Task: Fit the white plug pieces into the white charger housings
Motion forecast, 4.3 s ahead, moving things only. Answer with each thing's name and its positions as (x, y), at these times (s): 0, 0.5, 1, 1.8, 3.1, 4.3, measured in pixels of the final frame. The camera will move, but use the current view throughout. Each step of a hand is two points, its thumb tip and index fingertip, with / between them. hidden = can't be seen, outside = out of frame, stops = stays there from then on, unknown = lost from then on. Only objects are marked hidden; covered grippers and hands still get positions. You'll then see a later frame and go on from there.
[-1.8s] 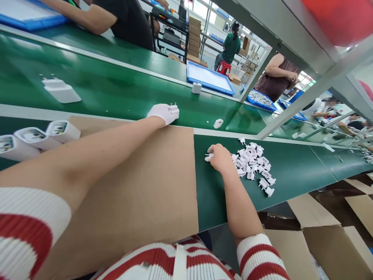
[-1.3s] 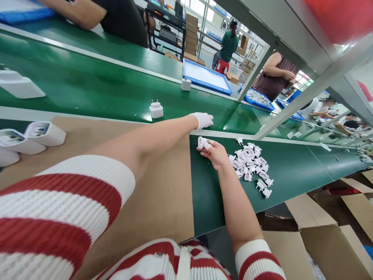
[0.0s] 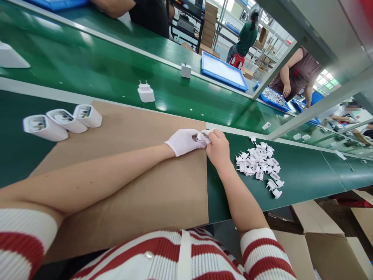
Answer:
white charger housing: (198, 139) (201, 141) (198, 142) (193, 141) (205, 134) (125, 88)
white plug piece: (202, 137) (203, 138) (201, 138) (201, 135) (204, 129) (165, 94)
white charger housing: (266, 125) (266, 125) (266, 125) (266, 125) (266, 125) (221, 103)
left hand: (207, 145)/(199, 143) (202, 143)/(199, 141) (205, 143)/(201, 141) (205, 144)/(206, 135) (205, 136)/(198, 134) (212, 121)/(214, 117)
right hand: (213, 142)/(204, 142) (209, 140)/(201, 141) (208, 140)/(201, 139) (213, 136)/(205, 132) (220, 132)/(220, 121) (214, 151)/(204, 148)

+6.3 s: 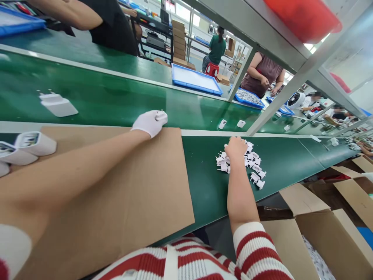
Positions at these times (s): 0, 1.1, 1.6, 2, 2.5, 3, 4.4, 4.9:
white charger housing: (162, 119) outside stops
white plug piece: (161, 114) outside stops
white charger housing: (222, 124) hidden (171, 147) (168, 148) (165, 148) (167, 150) (64, 109) (64, 109)
white plug piece: hidden (187, 153) (181, 142) (164, 142) (155, 145) (153, 146) (57, 99) (57, 99)
white charger housing: (3, 168) (3, 168) (3, 168) (3, 168) (3, 168) (3, 168) hidden (134, 148)
white plug piece: hidden hidden hidden hidden hidden hidden (212, 154) (179, 145)
white charger housing: (36, 144) (36, 144) (36, 144) (36, 144) (36, 144) (36, 144) (37, 138) (67, 147)
left hand: (163, 115)/(161, 119) (203, 128)/(203, 125) (178, 152)/(177, 150) (180, 152)/(179, 147) (181, 153)/(184, 144) (181, 152)/(181, 148) (63, 145)/(55, 136) (140, 156)/(141, 142)
right hand: (227, 145)/(227, 142) (185, 156)/(182, 151) (181, 142)/(184, 139) (181, 142)/(186, 140) (184, 148)/(176, 143) (187, 151)/(177, 149) (217, 153)/(215, 150) (171, 145)/(173, 140)

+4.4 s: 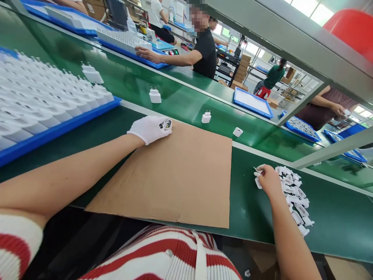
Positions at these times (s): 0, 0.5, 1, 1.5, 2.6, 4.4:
white charger housing: hidden (205, 146) (219, 154) (218, 154) (218, 154) (185, 109)
white plug piece: (258, 173) (237, 156) (235, 153) (222, 151) (223, 152) (184, 104)
white charger housing: (238, 132) (238, 132) (238, 132) (238, 132) (238, 132) (222, 141)
white plug piece: hidden hidden (260, 182) (260, 182) (260, 182) (232, 159)
white charger housing: (167, 124) (175, 133) (185, 142) stops
left hand: (172, 131)/(169, 124) (204, 152)/(206, 142) (219, 159)/(218, 155) (221, 160)/(221, 154) (220, 161)/(220, 147) (216, 139)/(220, 136)
right hand: (259, 173)/(257, 169) (229, 153)/(230, 149) (228, 155)/(229, 152) (222, 156)/(222, 159) (225, 157)/(221, 158) (229, 159)/(230, 155)

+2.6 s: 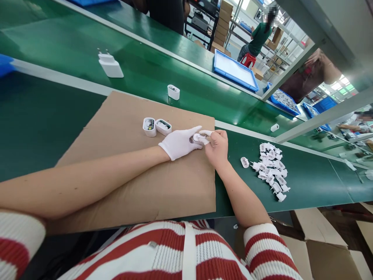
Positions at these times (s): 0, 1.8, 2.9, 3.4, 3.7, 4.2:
white plug piece: (199, 138) (109, 58) stops
white charger housing: (174, 92) (195, 122) (201, 142) (199, 143) stops
white plug piece: (245, 162) (216, 143) (205, 141) (203, 140) stops
left hand: (201, 145)/(201, 128) (193, 120)/(198, 116) (204, 147)/(199, 146) (207, 148)/(203, 147) (206, 148)/(207, 143) (207, 146)/(207, 141)
right hand: (206, 140)/(202, 142) (211, 142)/(213, 138) (211, 146)/(204, 144) (213, 145)/(203, 142) (213, 146)/(207, 146) (213, 146)/(206, 146)

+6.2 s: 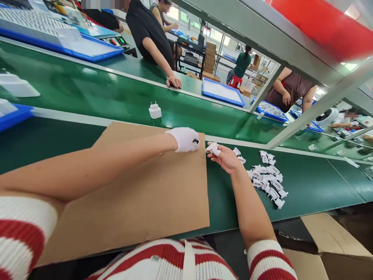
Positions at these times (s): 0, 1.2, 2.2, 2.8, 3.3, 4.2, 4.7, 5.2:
white charger housing: (195, 142) (178, 153) (51, 96) stops
white plug piece: (213, 149) (186, 151) (41, 86) stops
white charger housing: (156, 146) (156, 146) (158, 145) (183, 153) (176, 152) (175, 155) (158, 113) (44, 86)
white plug piece: hidden hidden (174, 154) (145, 149) (124, 142) (135, 151) (151, 106) (7, 60)
white charger housing: (142, 148) (142, 148) (142, 148) (142, 148) (142, 148) (142, 148) (142, 148) (164, 149)
white plug piece: hidden hidden hidden hidden hidden hidden (237, 162) (209, 149)
left hand: (193, 149)/(193, 147) (196, 159)/(191, 158) (162, 151)/(159, 148) (192, 157)/(192, 152) (195, 158)/(195, 153) (195, 159)/(191, 157) (181, 120)/(176, 119) unknown
right hand: (207, 148)/(208, 147) (198, 156)/(192, 152) (203, 149)/(207, 145) (198, 149)/(203, 147) (194, 153)/(190, 151) (196, 157)/(190, 152) (239, 162)/(239, 157) (211, 150)/(211, 145)

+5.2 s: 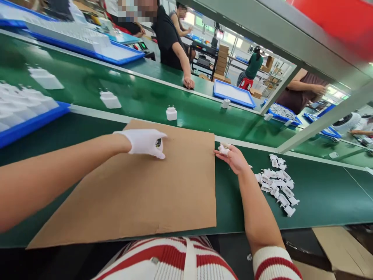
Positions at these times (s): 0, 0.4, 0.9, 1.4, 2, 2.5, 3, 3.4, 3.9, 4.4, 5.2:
white charger housing: (177, 147) (193, 150) (195, 153) (194, 152) (192, 140) (178, 115) (170, 109) (155, 98) stops
white plug piece: (224, 150) (210, 148) (186, 144) (189, 147) (184, 133) (181, 111) (171, 104) (153, 91) stops
white charger housing: (266, 139) (266, 139) (266, 139) (266, 139) (266, 139) (266, 139) (266, 139) (266, 139) (266, 139) (245, 131) (207, 148)
white plug piece: hidden (247, 168) (247, 168) (247, 168) (247, 168) (247, 168) (236, 163) (203, 162) (194, 166) (198, 168) (220, 146)
right hand: (222, 151)/(221, 146) (217, 147)/(215, 147) (205, 152)/(203, 147) (209, 156)/(204, 152) (226, 155)/(230, 145) (278, 182)/(281, 178) (240, 167)/(233, 159) (198, 165)/(200, 160) (184, 171)/(194, 164) (183, 172)/(193, 166) (216, 144)/(219, 142)

